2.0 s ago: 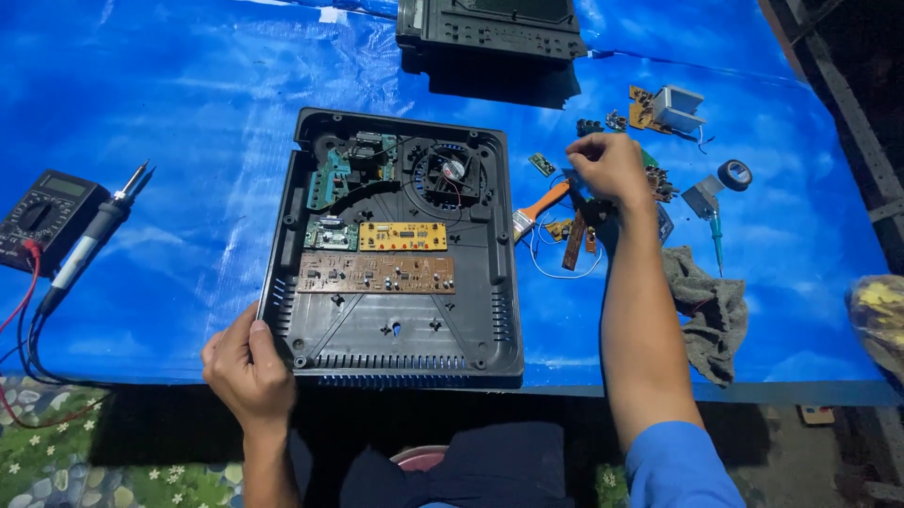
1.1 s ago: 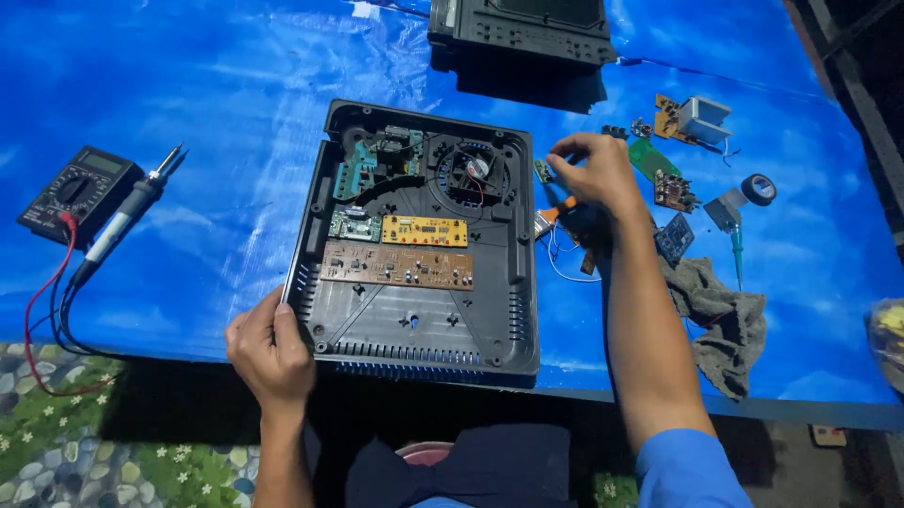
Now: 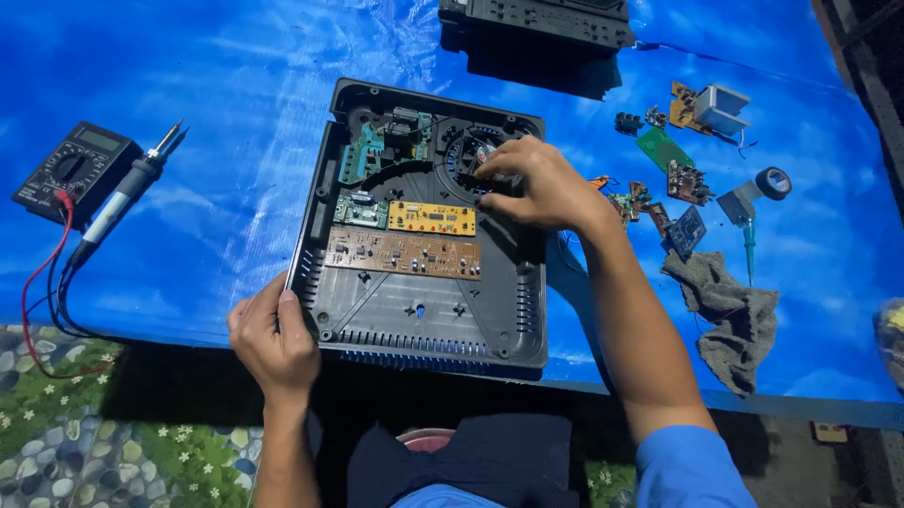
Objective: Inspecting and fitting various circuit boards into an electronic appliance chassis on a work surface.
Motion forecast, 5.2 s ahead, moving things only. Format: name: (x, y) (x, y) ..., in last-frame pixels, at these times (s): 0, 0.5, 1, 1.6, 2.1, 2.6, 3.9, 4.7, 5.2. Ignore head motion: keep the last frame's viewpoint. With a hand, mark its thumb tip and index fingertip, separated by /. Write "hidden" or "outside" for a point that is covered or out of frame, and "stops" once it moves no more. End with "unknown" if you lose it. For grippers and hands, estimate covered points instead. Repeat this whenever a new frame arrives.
yellow circuit board: (432, 219) (432, 219) (432, 219) (432, 219) (432, 219) (432, 219) (448, 214) (449, 217) (449, 208)
left hand: (288, 296)/(298, 275) (287, 296)/(297, 275) (288, 295)/(298, 276) (281, 294)/(273, 262) (417, 231)/(406, 197) (429, 230)/(422, 200) (412, 227)/(432, 198) (408, 238)/(425, 224) (407, 218)/(429, 203)
right hand: (483, 202)/(485, 177) (489, 204)/(486, 196) (482, 204)/(482, 200) (481, 207)/(480, 200) (482, 205)/(481, 201) (480, 203)/(480, 199) (476, 202)/(476, 198) (475, 199)/(480, 198) (474, 196)/(471, 191)

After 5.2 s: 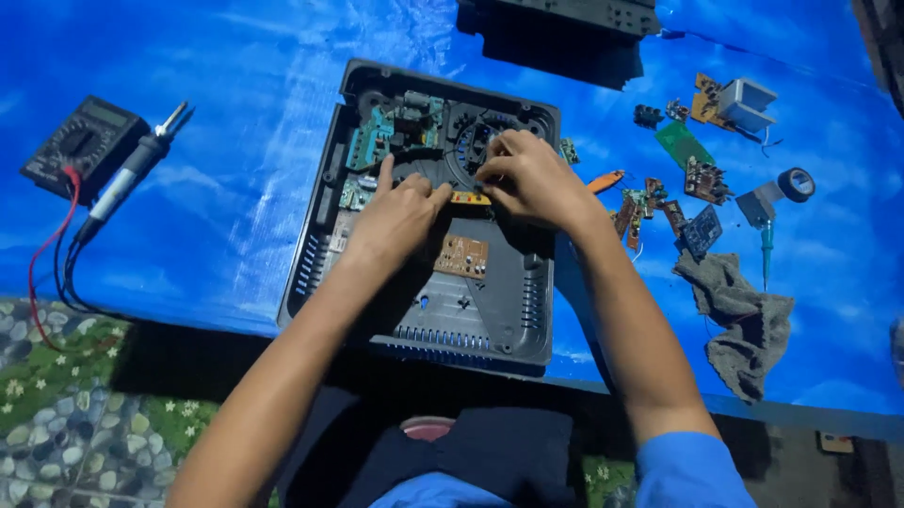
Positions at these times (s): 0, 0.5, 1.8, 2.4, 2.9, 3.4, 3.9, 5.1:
left hand: (419, 206)/(442, 191) (424, 212)/(446, 194) (423, 219)/(448, 197) (416, 235)/(450, 202) (421, 227)/(452, 194) (416, 216)/(448, 197) (421, 203)/(447, 191) (422, 200)/(445, 190)
right hand: (489, 186)/(487, 181) (506, 206)/(502, 201) (516, 224)/(498, 213) (516, 194)/(504, 185) (510, 192)/(505, 182) (501, 192)/(498, 187) (497, 185)/(498, 185) (503, 199)/(497, 194)

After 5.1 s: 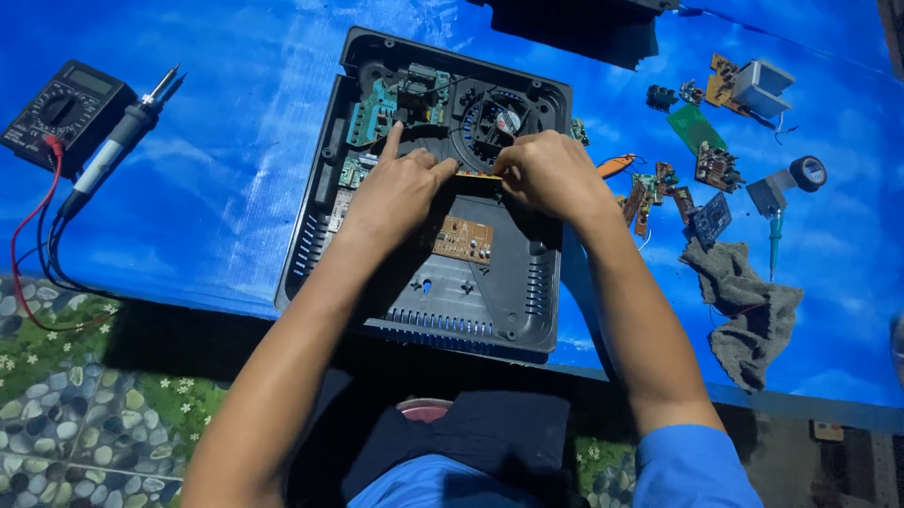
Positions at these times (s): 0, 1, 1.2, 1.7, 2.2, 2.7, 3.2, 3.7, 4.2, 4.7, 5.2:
yellow circuit board: (472, 175) (471, 177) (472, 177) (472, 179) (475, 180) (473, 184) (472, 190) stops
left hand: (425, 178)/(450, 168) (424, 177)/(451, 163) (424, 178)/(452, 164) (423, 178)/(452, 164) (424, 181)/(455, 166) (424, 187)/(456, 171) (428, 200)/(457, 182) (428, 208)/(454, 186) (422, 211)/(450, 187) (417, 215)/(447, 191) (417, 216)/(449, 189)
right hand: (511, 179)/(505, 173) (498, 187)/(495, 165) (497, 188)/(494, 166) (495, 189)/(502, 170) (487, 192)/(506, 175) (486, 195)/(503, 180) (496, 206)/(500, 186) (506, 177)/(508, 174) stops

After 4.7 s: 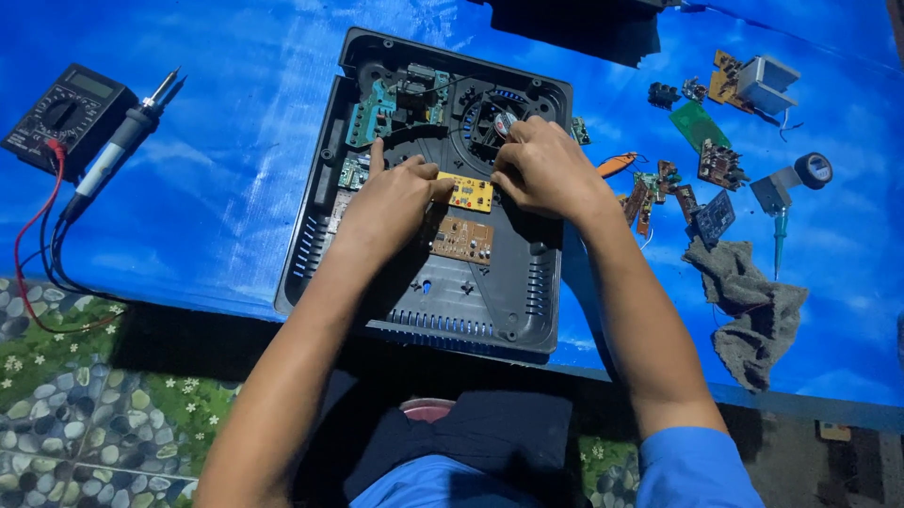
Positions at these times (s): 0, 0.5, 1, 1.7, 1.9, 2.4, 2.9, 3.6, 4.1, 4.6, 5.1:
yellow circuit board: (466, 192) (466, 190) (467, 193) (464, 192) (465, 194) (464, 190) (465, 192) (461, 194) (461, 192) (463, 195) (436, 195)
left hand: (417, 215)/(448, 190) (417, 216)/(450, 188) (421, 210)/(453, 189) (418, 204)/(438, 208) (424, 201)/(437, 204) (423, 196)/(440, 199) (422, 198)/(436, 202) (420, 204)/(437, 200) (423, 202)/(437, 198) (429, 210)/(444, 184) (378, 210)/(398, 175)
right hand: (502, 172)/(509, 174) (506, 169)/(508, 169) (505, 167)/(504, 161) (497, 169)/(496, 162) (498, 165)/(496, 162) (499, 169)/(494, 166) (499, 175)/(492, 172) (497, 185)/(495, 182) (500, 185)/(506, 181) (510, 183)/(510, 169) (467, 210)/(470, 174)

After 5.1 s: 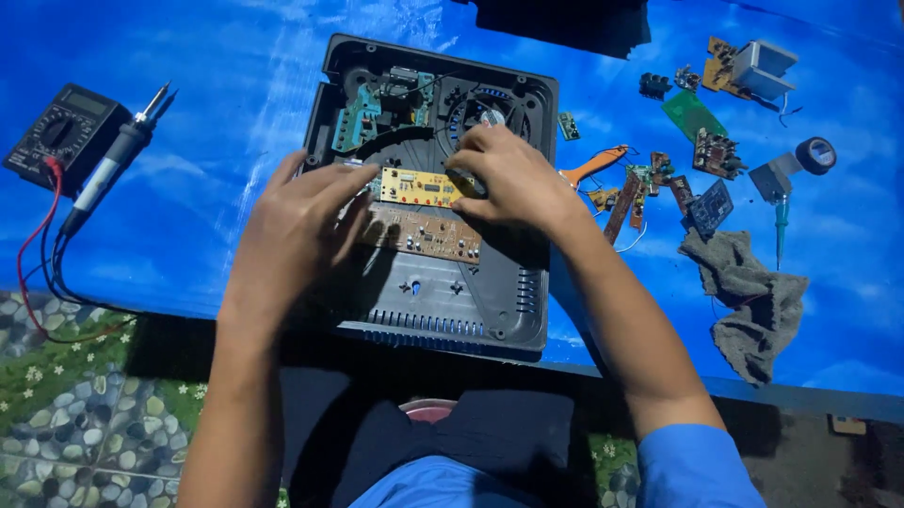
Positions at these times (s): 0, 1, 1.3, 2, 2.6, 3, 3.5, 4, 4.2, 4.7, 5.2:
left hand: (360, 203)/(377, 169) (286, 236)/(292, 220) (286, 238)/(293, 223) (287, 239)/(294, 224) (286, 240)/(293, 225) (283, 239)/(291, 224) stops
right hand: (455, 203)/(457, 168) (465, 212)/(465, 180) (463, 215)/(465, 179) (462, 211)/(463, 177) (461, 210)/(462, 176) (457, 210)/(460, 174) (423, 193)/(417, 160) (382, 231)/(368, 198) (381, 231)/(369, 199) (382, 237)/(370, 200) (383, 248)/(368, 202)

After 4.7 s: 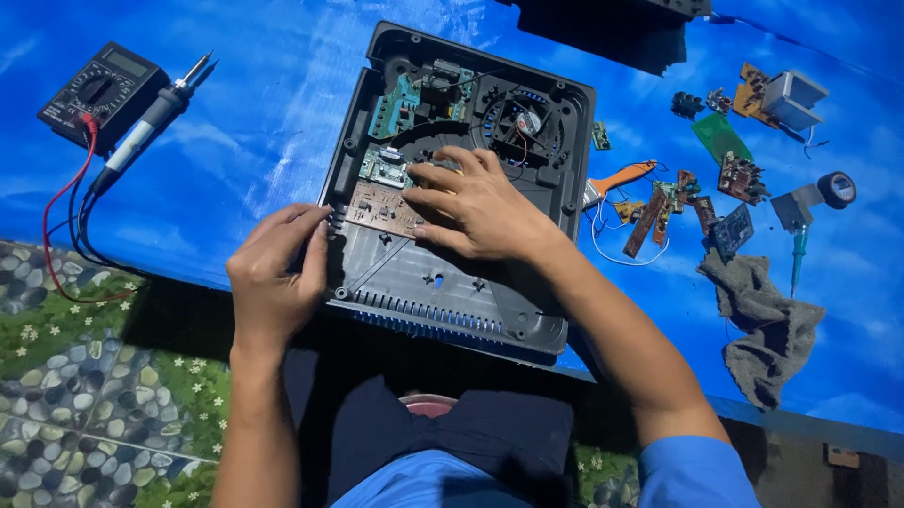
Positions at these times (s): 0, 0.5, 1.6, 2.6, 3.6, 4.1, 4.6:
orange-handled paintbrush: (614, 181) (614, 181) (614, 181) (613, 199) (799, 164) (800, 180) (800, 180)
left hand: (322, 223)/(329, 209) (322, 223)/(329, 209) (341, 252)/(346, 235) (323, 326)/(326, 305) (387, 358)/(390, 356) (402, 353)/(395, 364) (396, 351)/(392, 360)
right hand: (416, 233)/(406, 196) (417, 244)/(404, 197) (687, 180)/(698, 155) (615, 210)/(619, 193) (788, 186)/(806, 173) (625, 201)/(639, 192) (643, 204)/(649, 197)

